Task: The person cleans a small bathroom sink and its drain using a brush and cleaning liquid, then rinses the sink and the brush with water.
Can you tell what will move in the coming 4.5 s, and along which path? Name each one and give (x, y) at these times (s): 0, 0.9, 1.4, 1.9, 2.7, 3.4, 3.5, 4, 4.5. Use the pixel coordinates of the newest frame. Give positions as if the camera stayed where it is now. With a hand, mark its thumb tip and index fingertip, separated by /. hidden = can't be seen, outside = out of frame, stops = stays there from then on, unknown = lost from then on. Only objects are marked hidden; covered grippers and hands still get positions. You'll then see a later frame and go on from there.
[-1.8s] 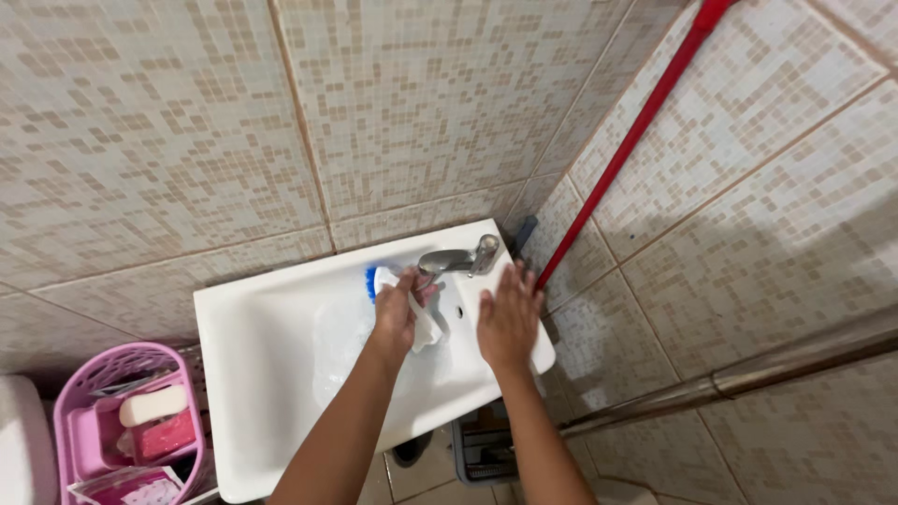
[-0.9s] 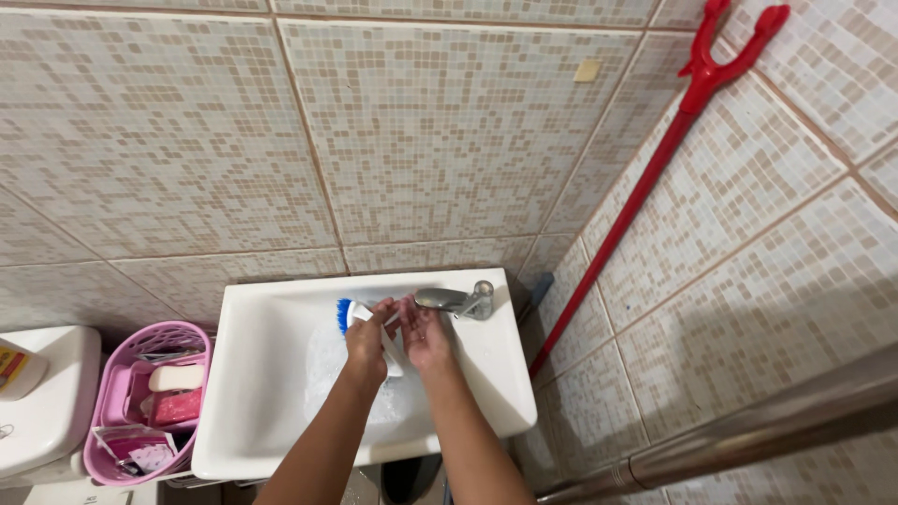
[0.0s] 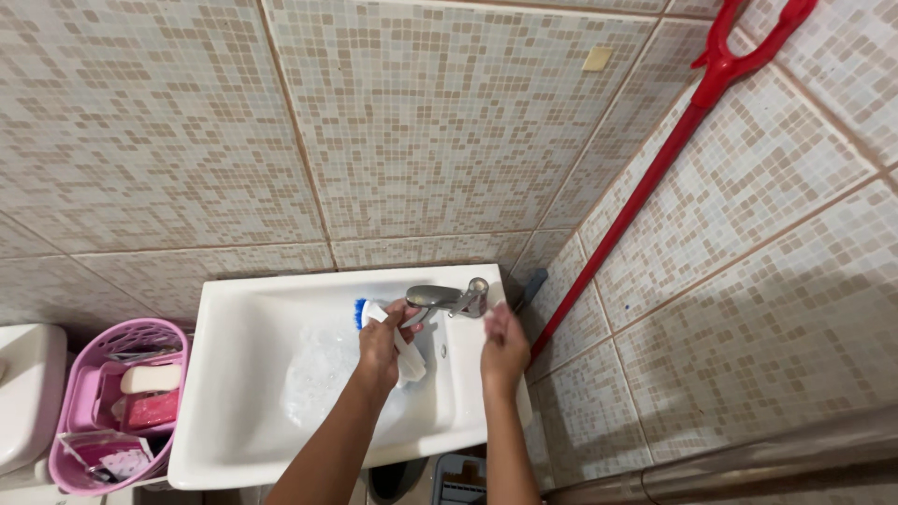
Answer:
white scrub brush with blue bristles: (389, 338) (390, 342) (361, 341) (356, 319) (369, 330) (381, 323) (387, 322) (358, 331) (396, 332)
left hand: (398, 308)/(410, 301) (400, 313)/(409, 305) (371, 306)/(380, 321) (378, 291)/(387, 293) (377, 299)/(377, 326) (408, 298)/(407, 317) (403, 295)/(404, 311) (386, 301)/(387, 299) (406, 302)/(414, 301)
right hand: (496, 328)/(490, 306) (429, 357)/(471, 323) (406, 291)/(397, 300) (377, 239)/(374, 252) (417, 315)/(407, 313) (420, 315)/(416, 327) (433, 320)/(424, 327) (430, 280)/(423, 281) (446, 344)/(467, 323)

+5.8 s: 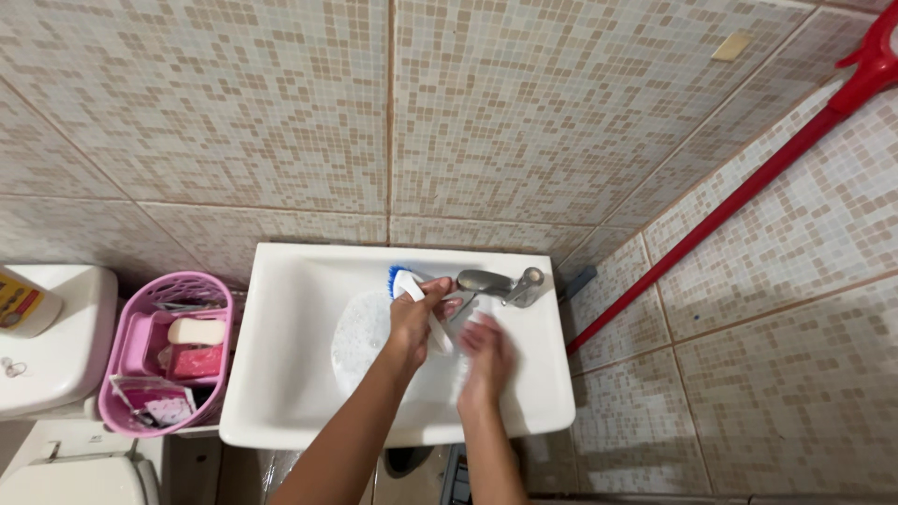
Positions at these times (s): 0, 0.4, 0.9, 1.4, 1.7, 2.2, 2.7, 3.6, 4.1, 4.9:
white scrub brush with blue bristles: (420, 307) (402, 315) (421, 284) (472, 294) (493, 290) (571, 329) (537, 318) (487, 330) (518, 306) (529, 312)
left hand: (445, 284)/(449, 282) (424, 288)/(430, 283) (452, 268)/(464, 266) (483, 257)/(518, 273) (504, 262)/(534, 267) (534, 296)/(520, 282) (533, 274)/(522, 275) (537, 261)/(519, 265) (533, 263)/(518, 266) (506, 295)/(519, 270)
right hand: (487, 322)/(492, 316) (472, 271)/(462, 270) (529, 254)/(524, 241) (514, 312)/(524, 302) (471, 341)/(514, 294) (551, 333)/(598, 324) (525, 318)/(566, 317) (476, 323)/(513, 335) (505, 302)/(554, 305) (513, 321)/(556, 297)

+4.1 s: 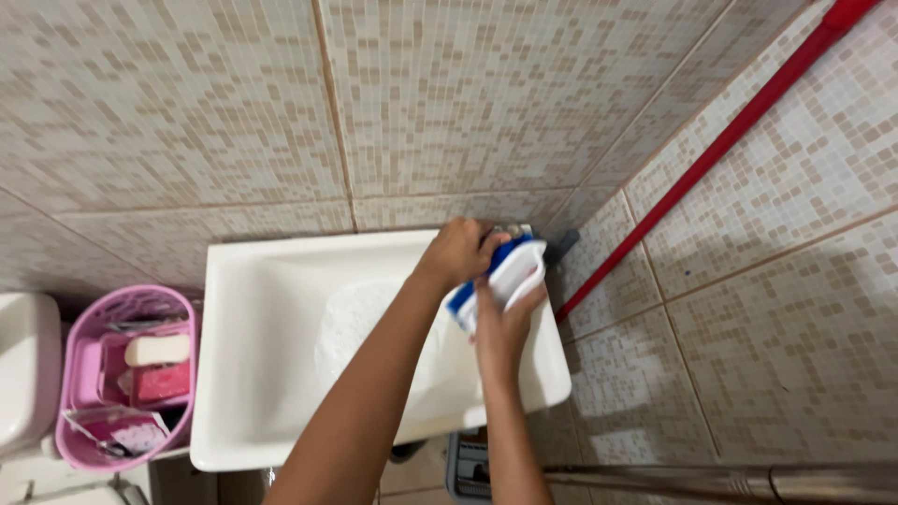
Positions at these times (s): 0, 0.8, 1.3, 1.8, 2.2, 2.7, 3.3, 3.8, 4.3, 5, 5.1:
white scrub brush with blue bristles: (498, 283) (510, 292) (497, 298) (508, 301) (526, 298) (518, 322) (536, 308) (530, 323) (518, 300) (538, 296) (532, 289)
left hand: (508, 235)/(493, 240) (484, 273)/(495, 245) (475, 279)/(486, 254) (483, 281)/(497, 252) (483, 281)/(492, 252) (505, 263)/(512, 255) (504, 273)/(512, 253) (478, 296)/(505, 254) (491, 285)/(500, 250) (484, 278)/(494, 253) (485, 278)/(496, 251)
right hand: (484, 282)/(536, 277) (494, 302)/(537, 269) (482, 312)/(529, 268) (491, 310)/(534, 282) (498, 298)/(540, 272) (502, 311)/(543, 290) (516, 305)/(559, 278) (502, 306)/(539, 282) (511, 290)/(527, 274) (524, 270)/(527, 273) (521, 266)/(524, 271)

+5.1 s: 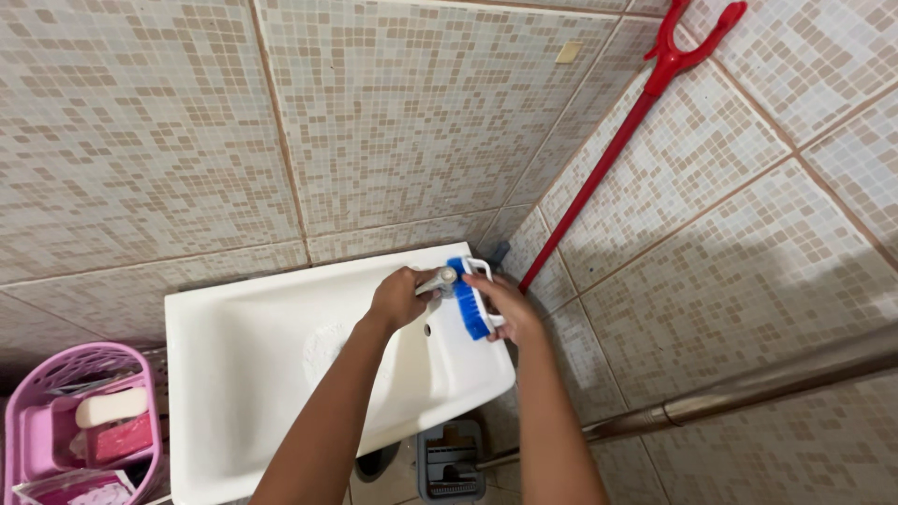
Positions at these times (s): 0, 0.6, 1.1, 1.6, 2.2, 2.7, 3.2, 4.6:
white scrub brush with blue bristles: (474, 297) (450, 302) (458, 338) (475, 336) stops
left hand: (436, 294)/(443, 271) (453, 280)/(440, 275) (417, 276)/(414, 274) (396, 292)/(400, 286) (375, 296)/(396, 290) (357, 306)/(377, 294) (378, 226)/(401, 216) (314, 306)/(350, 284)
right hand: (464, 279)/(469, 285) (447, 293)/(473, 300) (459, 338)/(501, 318) (429, 272)/(446, 260) (441, 334)/(440, 326) (405, 291)/(390, 291) (421, 214)/(406, 219) (344, 286)/(338, 302)

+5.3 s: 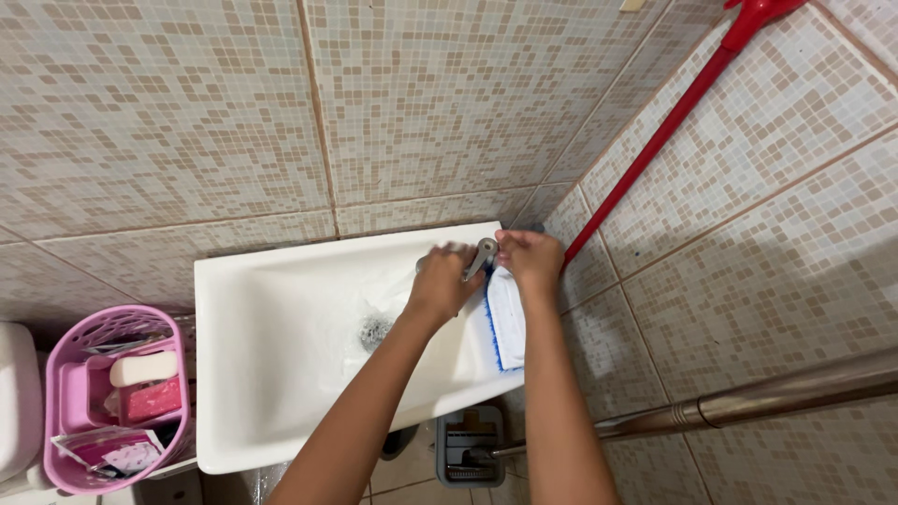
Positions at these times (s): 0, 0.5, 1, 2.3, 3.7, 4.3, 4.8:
white scrub brush with blue bristles: (508, 318) (508, 318) (508, 318) (508, 318) (394, 290) (412, 281) (387, 290)
left hand: (482, 276)/(478, 254) (467, 267)/(460, 263) (412, 236)/(431, 240) (396, 272)/(405, 275) (407, 260)/(396, 246) (421, 306)/(396, 258) (382, 280)/(384, 276)
right hand: (499, 236)/(500, 236) (488, 260)/(483, 234) (477, 277)/(478, 267) (407, 266)/(398, 273) (428, 251)/(419, 262) (449, 261)/(417, 261) (441, 265)/(413, 269)

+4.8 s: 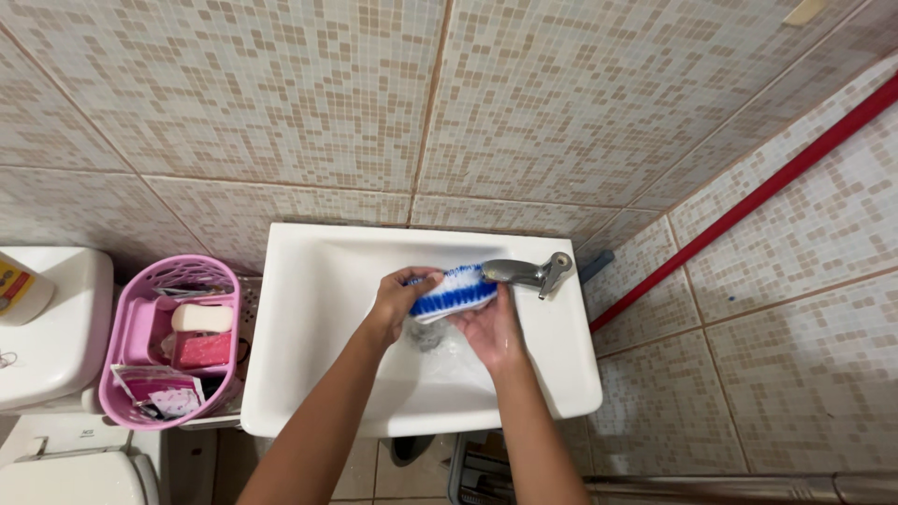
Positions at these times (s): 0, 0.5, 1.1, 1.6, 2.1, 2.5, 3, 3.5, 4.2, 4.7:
white scrub brush with blue bristles: (452, 292) (490, 310) (403, 301) (439, 296) (419, 306) (394, 322) (381, 315) (365, 313) stops
left hand: (438, 280)/(439, 276) (476, 272)/(484, 265) (419, 299)/(402, 306) (454, 290)/(449, 300) (419, 312)/(425, 315) (396, 332)/(402, 324) (382, 312)/(397, 314) (362, 304)/(385, 307) stops
right hand: (502, 277)/(471, 274) (515, 330)/(506, 323) (462, 263)/(464, 261) (553, 319)/(579, 299) (466, 287)/(454, 279) (471, 277)/(466, 279) (554, 318)/(557, 297) (451, 322)/(491, 286) (455, 348)/(500, 310) (416, 368)/(410, 351)

